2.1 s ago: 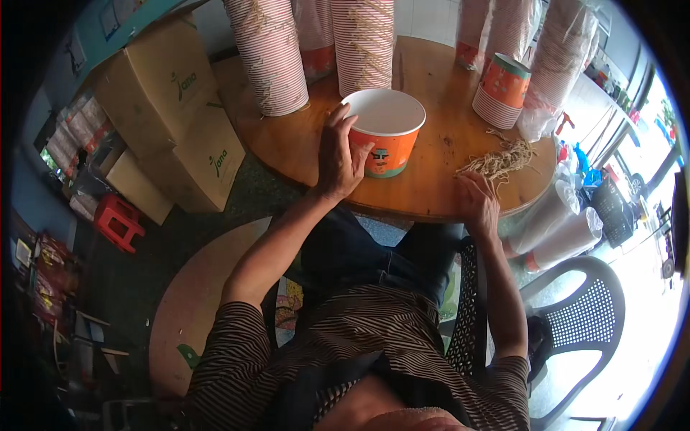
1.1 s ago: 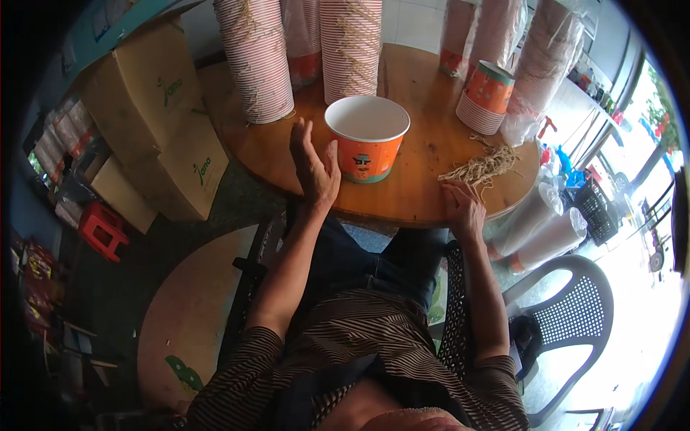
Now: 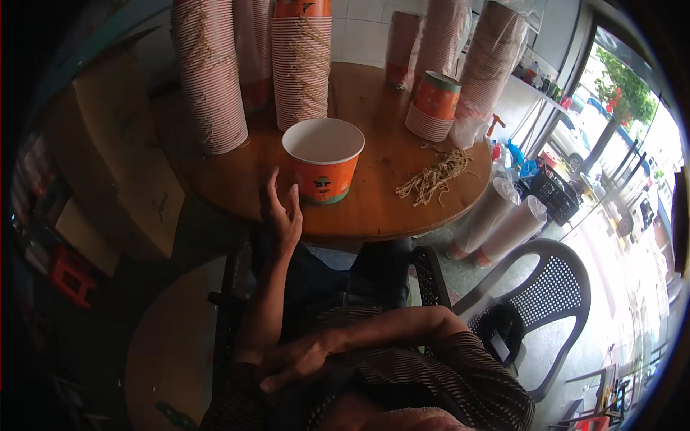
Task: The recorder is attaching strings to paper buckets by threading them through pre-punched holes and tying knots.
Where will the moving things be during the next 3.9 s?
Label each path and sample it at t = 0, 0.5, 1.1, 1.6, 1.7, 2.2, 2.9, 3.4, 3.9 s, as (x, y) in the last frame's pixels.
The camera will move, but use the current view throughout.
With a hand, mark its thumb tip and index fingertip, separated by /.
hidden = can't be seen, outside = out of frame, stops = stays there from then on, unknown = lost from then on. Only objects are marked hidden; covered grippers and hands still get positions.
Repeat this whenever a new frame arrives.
left hand: (298, 186)/(280, 168) (294, 187)/(278, 169) (293, 188)/(280, 171) (294, 186)/(281, 170) (294, 187)/(281, 170) (288, 189)/(275, 173) (427, 218)/(429, 200) (437, 201)/(438, 187) (436, 192)/(434, 198)
right hand: (266, 386)/(277, 392) (274, 385)/(279, 393) (275, 382)/(278, 385) (275, 384)/(292, 388) (277, 385)/(284, 389) (317, 320)/(304, 316) (438, 201)/(442, 200) (441, 191)/(441, 196) (440, 182)/(435, 185)

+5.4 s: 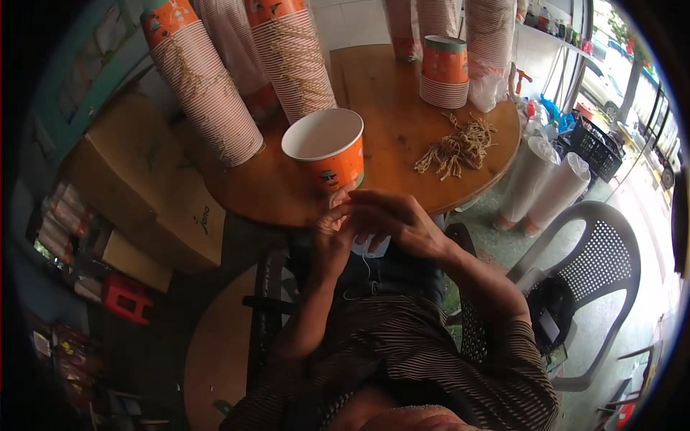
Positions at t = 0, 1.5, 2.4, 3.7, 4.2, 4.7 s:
orange paper bucket: (327, 150) (327, 150) (314, 157) (336, 165) stops
piece of tan twine: (369, 264) (374, 257) (376, 248) (380, 242) stops
left hand: (365, 215)/(369, 207) (352, 214)/(359, 212) (304, 167)/(300, 159) (353, 184)/(345, 161) (345, 182)/(340, 177) (347, 183)/(342, 178)
right hand: (370, 212)/(352, 196) (368, 214)/(367, 224) (370, 199)/(370, 208) (376, 179)/(369, 183) (373, 185)/(369, 192) (372, 182)/(370, 190)

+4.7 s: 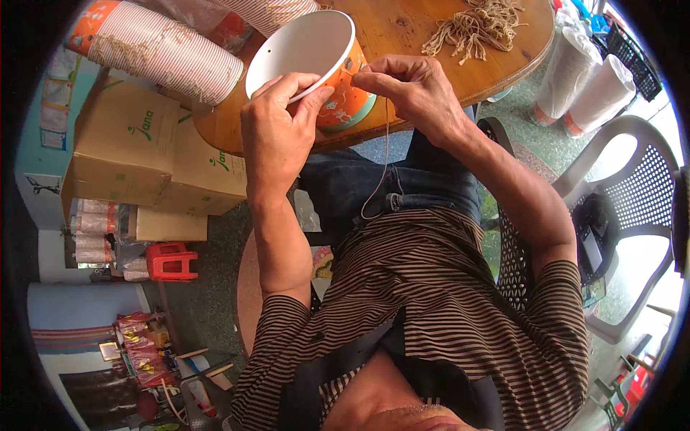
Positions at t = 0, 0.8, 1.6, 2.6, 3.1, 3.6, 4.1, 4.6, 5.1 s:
piece of tan twine: (387, 153) (386, 151) (385, 148) (382, 145) (379, 134) (379, 103) (369, 105) (366, 105) (376, 99)
left hand: (327, 87)/(319, 81) (334, 86)/(320, 71) (311, 57)/(324, 49) (340, 62)/(344, 61) (305, 59)/(307, 64) (289, 36)/(302, 42) (324, 38)/(324, 32) (319, 42)/(316, 43) (333, 33)/(343, 38)
right hand: (360, 77)/(364, 89) (361, 71)/(359, 78) (352, 73)/(349, 78) (356, 71)/(354, 82) (359, 68)/(354, 68) (329, 61)/(328, 59) (326, 56)/(325, 61) (322, 55)/(323, 62) (368, 64)/(363, 38)

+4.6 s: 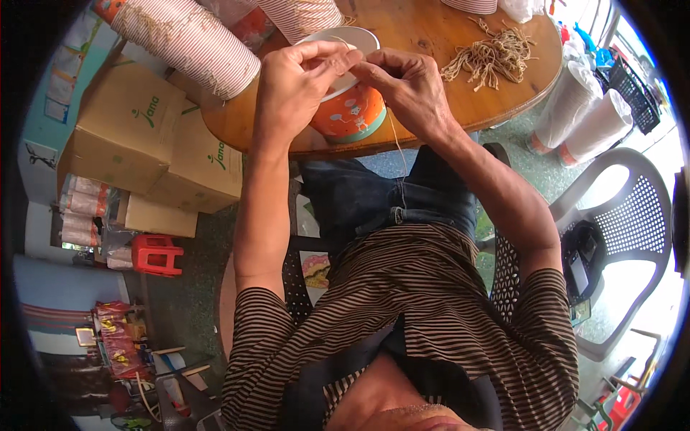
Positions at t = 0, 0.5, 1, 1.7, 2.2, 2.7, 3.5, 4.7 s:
orange paper bucket: (343, 86) (361, 80) (382, 81) (374, 85) (375, 82) (368, 77) (378, 74) (374, 74)
piece of tan twine: (390, 119) (401, 114) (444, 54) (425, 79) (421, 96) (428, 105) (430, 120) (432, 117)
left hand: (357, 52)/(351, 52) (375, 46)/(381, 52) (410, 67)/(414, 69) (406, 65)/(407, 71) (409, 59)/(411, 59) (418, 82)/(431, 57) (404, 61)/(412, 64) (399, 67)/(402, 72)
right hand: (357, 65)/(354, 72) (398, 80)/(395, 55) (457, 42)/(452, 32) (442, 50)/(430, 46) (424, 73)/(423, 67) (426, 81)/(422, 76) (412, 76)/(404, 76) (414, 74)/(412, 66)

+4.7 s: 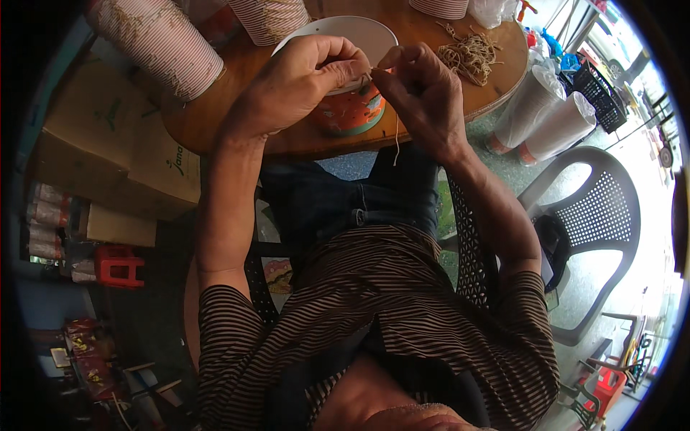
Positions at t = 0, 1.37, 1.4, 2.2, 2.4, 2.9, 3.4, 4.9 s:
orange paper bucket: (340, 75) (347, 76) (346, 76) (354, 72) (357, 70) (344, 61) (353, 65) (335, 65)
piece of tan twine: (397, 119) (416, 111) (415, 111) (433, 75) (433, 55) (395, 105) (387, 124) outside
left hand: (366, 69)/(368, 74) (343, 64)/(352, 57) (343, 69)/(352, 62) (393, 70)/(391, 61) (381, 69)/(382, 63) (380, 66)/(383, 32) (370, 76)/(378, 58) (398, 77)/(403, 50)
right hand: (380, 76)/(378, 68) (408, 68)/(398, 74) (409, 66)/(399, 72) (427, 70)/(423, 63) (495, 53)/(487, 43) (432, 137)/(411, 117) (415, 145)/(402, 137) unknown

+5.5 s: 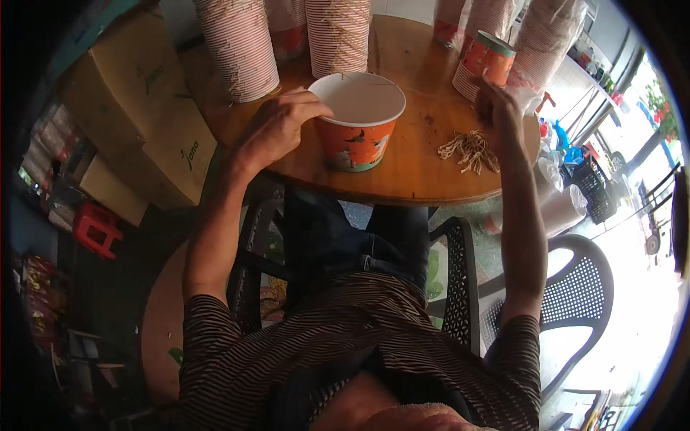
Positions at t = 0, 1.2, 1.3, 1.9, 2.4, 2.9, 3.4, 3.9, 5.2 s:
piece of tan twine: (415, 80) (401, 108) (399, 112) (401, 111) (402, 114) (403, 113) (404, 120) (393, 117) (394, 116)
left hand: (306, 117)/(328, 113) (360, 142)/(363, 122) (363, 143)/(369, 122) (373, 153)/(383, 136) (374, 154)/(387, 138) (374, 158)/(388, 139) (374, 152)/(387, 148) (364, 152)/(362, 152) (376, 152)/(377, 154)
right hand: (487, 77)/(473, 80) (389, 164)/(383, 163) (390, 164)/(384, 162) (386, 174)/(381, 169) (387, 173)/(382, 168) (385, 172)/(380, 169) stops

